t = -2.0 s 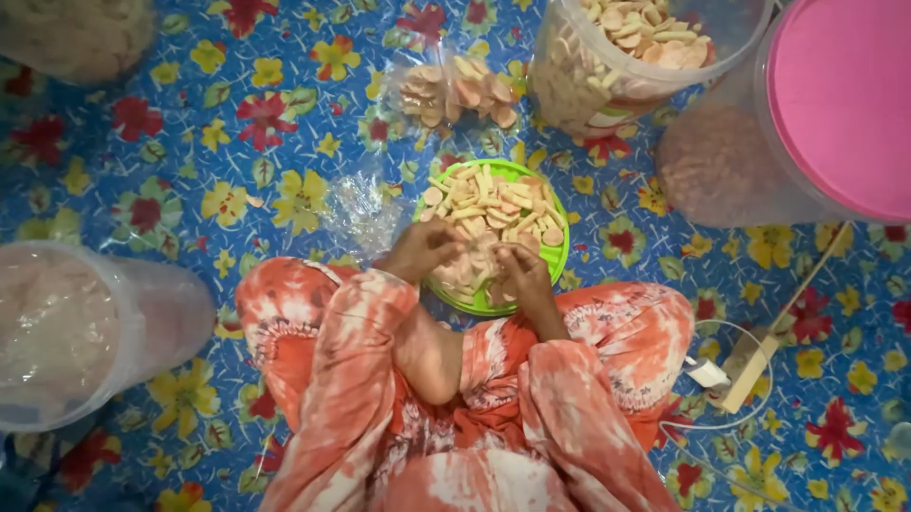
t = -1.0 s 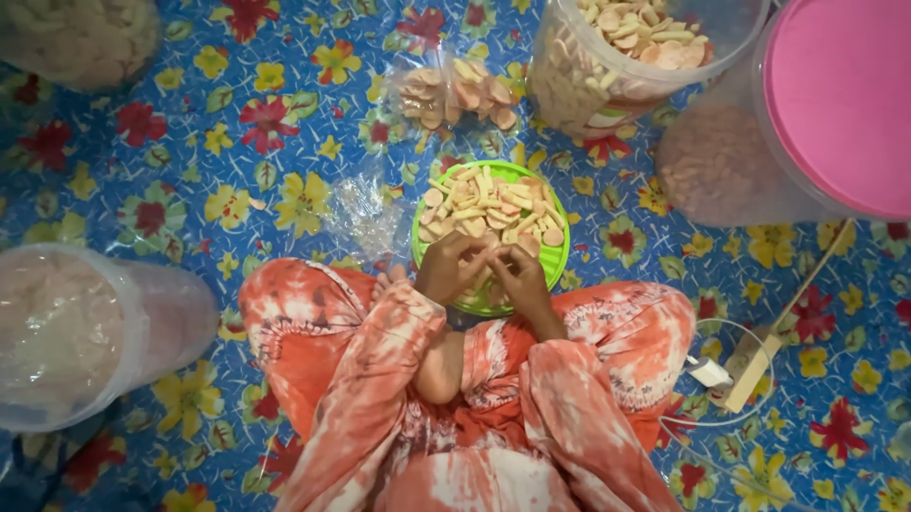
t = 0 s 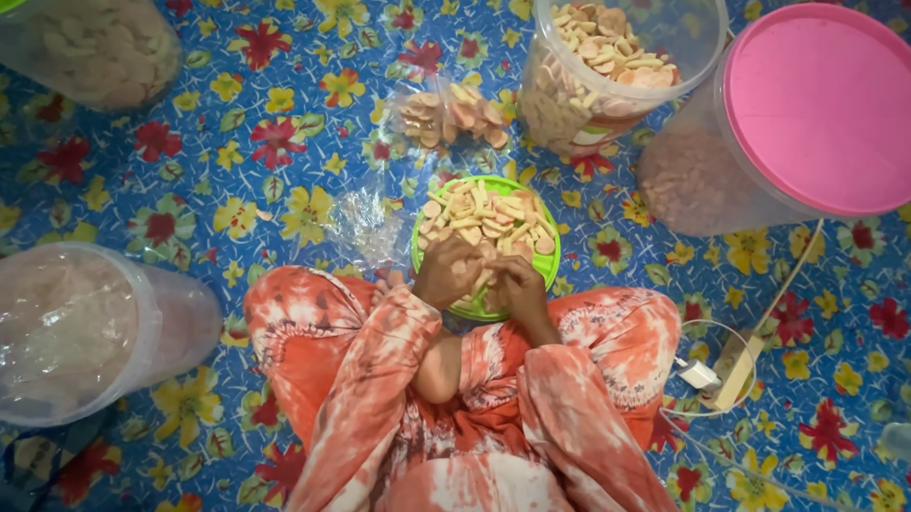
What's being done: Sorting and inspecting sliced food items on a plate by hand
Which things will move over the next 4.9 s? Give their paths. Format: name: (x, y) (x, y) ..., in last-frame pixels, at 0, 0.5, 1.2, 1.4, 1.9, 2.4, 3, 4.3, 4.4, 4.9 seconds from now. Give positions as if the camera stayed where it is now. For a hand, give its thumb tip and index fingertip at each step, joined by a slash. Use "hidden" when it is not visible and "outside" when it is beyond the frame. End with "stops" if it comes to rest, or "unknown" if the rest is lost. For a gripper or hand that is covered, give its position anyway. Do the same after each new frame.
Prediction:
small clear plastic bag: (481, 273) (481, 267) (480, 257) (479, 254) (480, 259) (487, 266) stops
left hand: (483, 261)/(482, 259) (479, 260)/(478, 239) (475, 251)/(474, 231) (476, 251)/(473, 232) (475, 252)/(474, 233) (476, 262)/(479, 240) stops
right hand: (498, 269)/(487, 265) (500, 272)/(490, 264) (510, 211)/(506, 197) (505, 220)/(496, 202) (505, 231)/(516, 224) (519, 249)/(530, 244) (500, 256)/(505, 250) (511, 251)/(514, 241) (510, 252)/(512, 242) (501, 264)/(498, 251)

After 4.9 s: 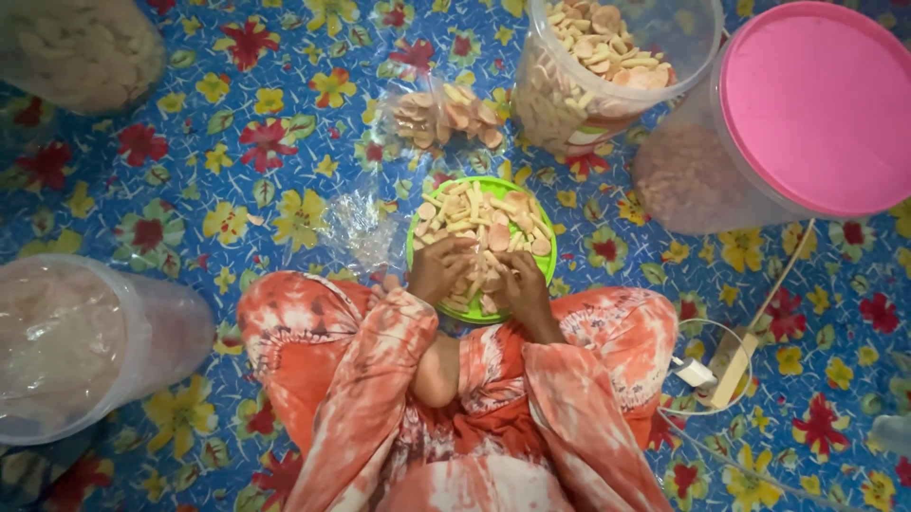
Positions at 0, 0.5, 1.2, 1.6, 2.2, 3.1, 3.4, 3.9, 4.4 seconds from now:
small clear plastic bag: (481, 270) (482, 272) (483, 272) (480, 270) (482, 268) (471, 258) stops
left hand: (473, 259)/(478, 238) (477, 263)/(481, 239) (486, 265)/(477, 220) (487, 267)/(482, 235) (480, 260)/(474, 219) (459, 236)/(451, 212) (456, 233)/(451, 213) (459, 236)/(454, 215) (460, 239)/(458, 219)
right hand: (498, 266)/(494, 254) (497, 264)/(491, 254) (498, 259)/(510, 245) (491, 262)/(502, 248) (488, 267)/(505, 239) (497, 271)/(498, 252) (484, 288)/(481, 277) stops

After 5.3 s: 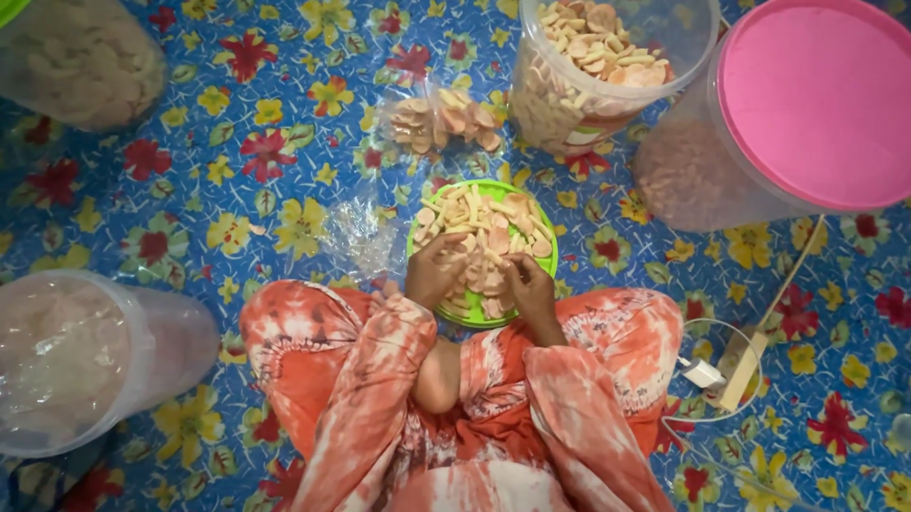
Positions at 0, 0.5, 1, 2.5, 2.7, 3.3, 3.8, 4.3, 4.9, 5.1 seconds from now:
left hand: (465, 261)/(465, 233) (470, 255)/(463, 223) (476, 259)/(473, 231) (481, 274)/(484, 251) (481, 273)/(485, 250) (480, 271)/(485, 251) stops
right hand: (507, 262)/(503, 257) (507, 259)/(505, 254) (483, 275)/(488, 259) (487, 274)/(489, 266) (489, 270)/(490, 262) (495, 259)/(487, 256) (496, 289)/(495, 274) (512, 271)/(510, 262) (506, 267)/(504, 260) (509, 264)/(505, 257)

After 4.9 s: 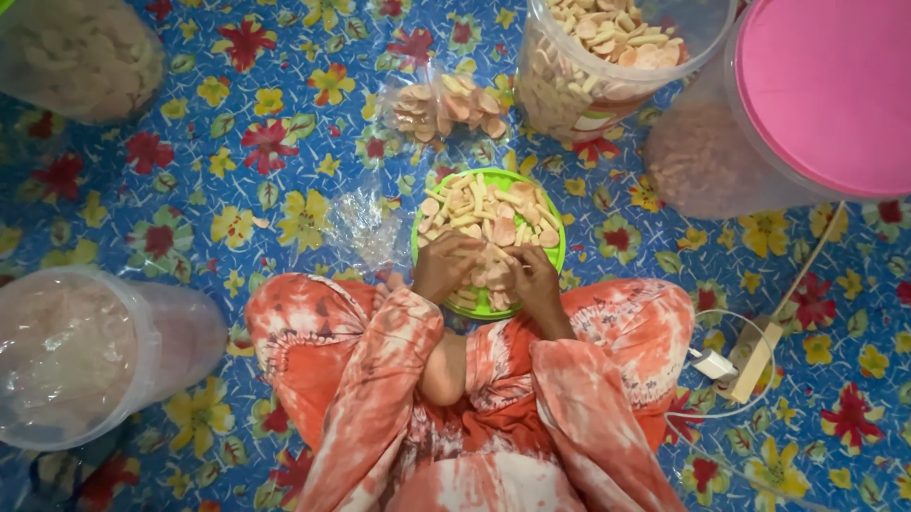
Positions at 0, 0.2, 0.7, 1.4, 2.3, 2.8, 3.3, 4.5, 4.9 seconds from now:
right hand: (509, 257)/(507, 250) (512, 254)/(508, 246) (505, 256)/(500, 247) (505, 258)/(502, 245) (483, 266)/(486, 250) (497, 253)/(502, 248) (499, 253)/(495, 245) (503, 259)/(503, 246) (502, 261)/(506, 246)

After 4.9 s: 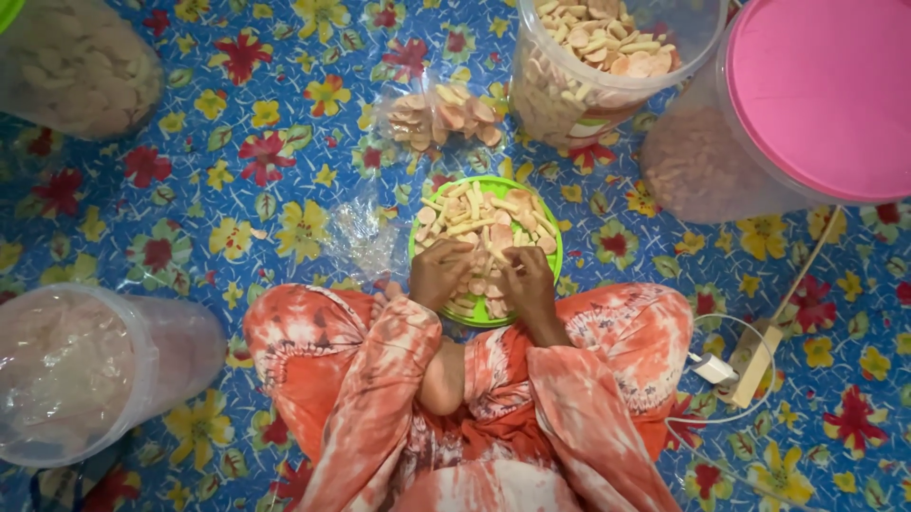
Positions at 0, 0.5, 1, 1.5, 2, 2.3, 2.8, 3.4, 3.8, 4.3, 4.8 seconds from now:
left hand: (470, 263)/(474, 246) (469, 270)/(479, 243) (480, 266)/(468, 219) (484, 271)/(469, 229) (482, 269)/(482, 250) (478, 259)/(479, 250) (486, 266)/(482, 254) (485, 261)/(482, 244) (483, 261)/(481, 252) (484, 259)/(484, 250) (484, 266)/(482, 260)
right hand: (502, 268)/(505, 253) (500, 269)/(506, 257) (497, 268)/(503, 255) (500, 268)/(500, 254) (499, 269)/(498, 256) (494, 273)/(493, 259) (488, 277)/(497, 255) (489, 272)/(497, 250) (481, 278)/(493, 253) (488, 275)/(500, 251) (488, 272)/(491, 270)

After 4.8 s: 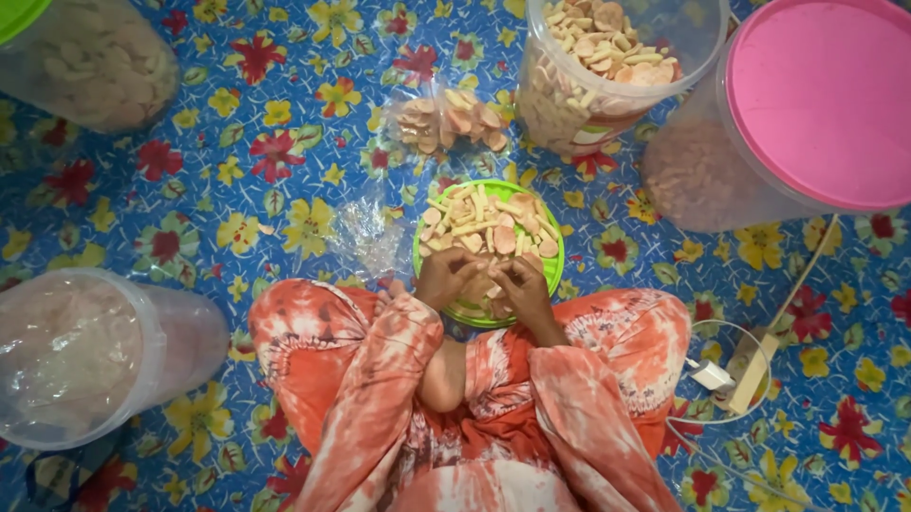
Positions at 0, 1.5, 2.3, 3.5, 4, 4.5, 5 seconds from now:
small clear plastic bag: hidden hidden (363, 226) (470, 262) (480, 272) (487, 275) (485, 278)
left hand: (485, 266)/(483, 260) (352, 184)/(350, 172) (388, 240)/(384, 242) (457, 250)/(459, 232) (487, 270)/(480, 260) (480, 265)/(472, 266) (479, 266)/(480, 259)
right hand: (489, 272)/(491, 270) (511, 252)/(509, 248) (508, 259)/(507, 253) (491, 267)/(487, 261) (485, 275)/(485, 269) (495, 267)/(501, 265) (501, 270)/(489, 266)

